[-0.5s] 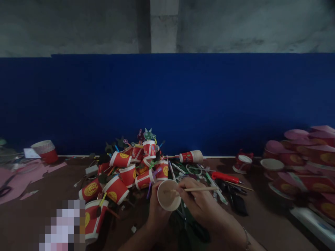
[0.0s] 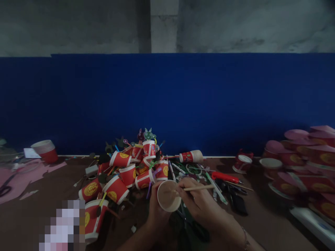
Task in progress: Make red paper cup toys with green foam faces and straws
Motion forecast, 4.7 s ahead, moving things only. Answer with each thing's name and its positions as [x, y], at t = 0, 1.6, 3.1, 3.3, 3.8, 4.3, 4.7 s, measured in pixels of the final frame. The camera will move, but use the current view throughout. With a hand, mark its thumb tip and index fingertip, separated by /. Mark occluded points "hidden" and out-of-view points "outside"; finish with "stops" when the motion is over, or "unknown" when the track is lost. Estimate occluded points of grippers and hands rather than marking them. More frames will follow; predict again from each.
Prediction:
wooden stick: [192, 189] [200, 191] [188, 187] [182, 191] [191, 189] [192, 189] [189, 189]
right hand: [179, 188]/[177, 194] [182, 188]/[181, 195] [176, 188]/[176, 195] [173, 191]/[173, 199] [179, 188]/[176, 192] [181, 188]/[178, 194] [178, 189]/[177, 195]

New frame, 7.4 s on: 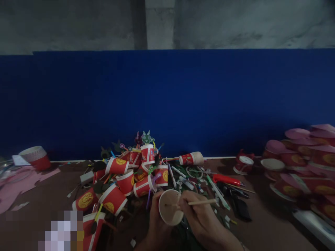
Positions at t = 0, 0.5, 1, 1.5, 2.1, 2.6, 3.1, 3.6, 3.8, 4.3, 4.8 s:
red paper cup: [171, 208] [173, 209] [172, 209] [167, 198] [174, 196] [172, 197] [171, 197] [175, 193] [175, 193] [175, 194] [173, 197]
wooden stick: [195, 203] [193, 203] [193, 209] [217, 192] [218, 209] stops
left hand: [178, 212]/[167, 195] [180, 213]/[168, 197] [180, 213]/[169, 195] [176, 207]/[165, 190] [175, 206]/[166, 188] [174, 206]/[162, 188] [171, 206]/[159, 185] [170, 208]/[175, 194] [170, 208]/[176, 195] stops
right hand: [182, 199]/[183, 212] [181, 199]/[182, 210] [180, 203]/[179, 212] [202, 167]/[209, 183] [193, 167]/[196, 171] [216, 163]/[218, 170] [200, 179]/[196, 179] [207, 179]/[202, 177] [209, 180]/[204, 176] [201, 181]/[196, 178] [191, 186]/[190, 190]

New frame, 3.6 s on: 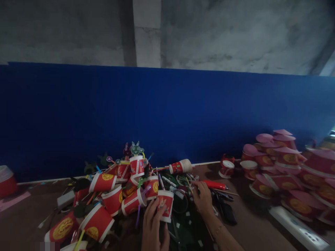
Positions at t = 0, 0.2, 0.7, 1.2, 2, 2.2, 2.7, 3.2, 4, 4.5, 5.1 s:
bunch of colored straws: hidden hidden hidden hidden hidden hidden hidden [194, 183] [205, 170] [160, 218] [171, 202]
left hand: [161, 223]/[165, 206] [161, 223]/[166, 207] [161, 225]/[166, 210] [161, 225]/[166, 210] [161, 224]/[164, 207] [160, 221]/[159, 202] [162, 220]/[156, 201] [162, 221]/[155, 201] [161, 221]/[158, 202] [163, 210]/[166, 214] [173, 193]/[179, 204]
right hand: [196, 187]/[192, 184] [197, 188]/[193, 183] [190, 189]/[185, 187] [182, 195]/[181, 200] [186, 192]/[183, 193] [186, 192]/[182, 192] [186, 192]/[183, 192] [193, 187]/[189, 184] [206, 176]/[202, 176] [179, 214]/[180, 224] [163, 173]/[161, 173]

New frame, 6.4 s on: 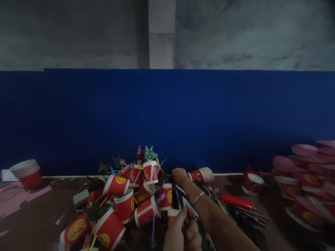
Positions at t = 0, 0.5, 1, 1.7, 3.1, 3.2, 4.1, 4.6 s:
bunch of colored straws: [185, 215] [182, 216] [184, 220] [186, 204] [181, 219] [182, 220] [188, 224] [189, 225]
left hand: [185, 201]/[191, 215] [181, 202]/[188, 208] [183, 203]/[188, 210] [173, 196]/[176, 195] [178, 190]/[181, 194] unknown
right hand: [170, 176]/[171, 171] [181, 167]/[178, 167] [171, 179]/[172, 175] [187, 198]/[184, 197] [188, 227]/[177, 230] [189, 198]/[183, 197] [186, 198]/[186, 202] [189, 193]/[182, 188]

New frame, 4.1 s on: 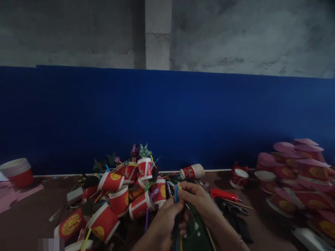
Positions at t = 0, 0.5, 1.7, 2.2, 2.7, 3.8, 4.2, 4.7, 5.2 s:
bunch of colored straws: [177, 213] [178, 214] [163, 207] [161, 203] hidden [163, 199] [157, 195] [147, 197] [144, 199]
roll of tape: hidden hidden [181, 213] [178, 195] [178, 193] [176, 190] [181, 192] [166, 214] [160, 206]
left hand: [187, 197]/[185, 202] [188, 197]/[184, 205] [175, 186]/[173, 196] [173, 187]/[169, 181] unknown
right hand: [177, 190]/[177, 194] [179, 185]/[173, 182] [186, 224]/[183, 222] [180, 197]/[179, 201] [186, 191]/[188, 200] [178, 194]/[176, 203] [182, 193]/[183, 201] [164, 211]/[164, 218] [162, 209]/[156, 214]

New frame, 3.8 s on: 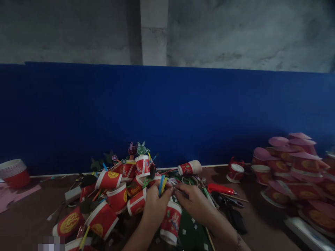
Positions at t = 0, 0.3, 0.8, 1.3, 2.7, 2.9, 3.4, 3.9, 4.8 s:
bunch of colored straws: [160, 195] [154, 191] [144, 194] [141, 196] [153, 191] [152, 192] [153, 196] [153, 199] [154, 203]
roll of tape: [173, 185] [179, 188] [164, 209] [158, 202] [166, 190] [167, 186] [170, 190] stops
left hand: [172, 187]/[172, 187] [166, 180]/[162, 174] [150, 171]/[152, 173] [148, 169]/[150, 172] [168, 189]/[166, 177] [169, 182]/[167, 178] [169, 182]/[167, 179] [170, 188]/[166, 188] [170, 186]/[166, 188]
right hand: [175, 190]/[173, 199] [179, 189]/[180, 196] [161, 206]/[162, 213] [160, 204]/[154, 210] [168, 183]/[163, 186] [171, 186]/[167, 186] [169, 191]/[168, 198] [173, 187]/[174, 198] [172, 185]/[172, 193]

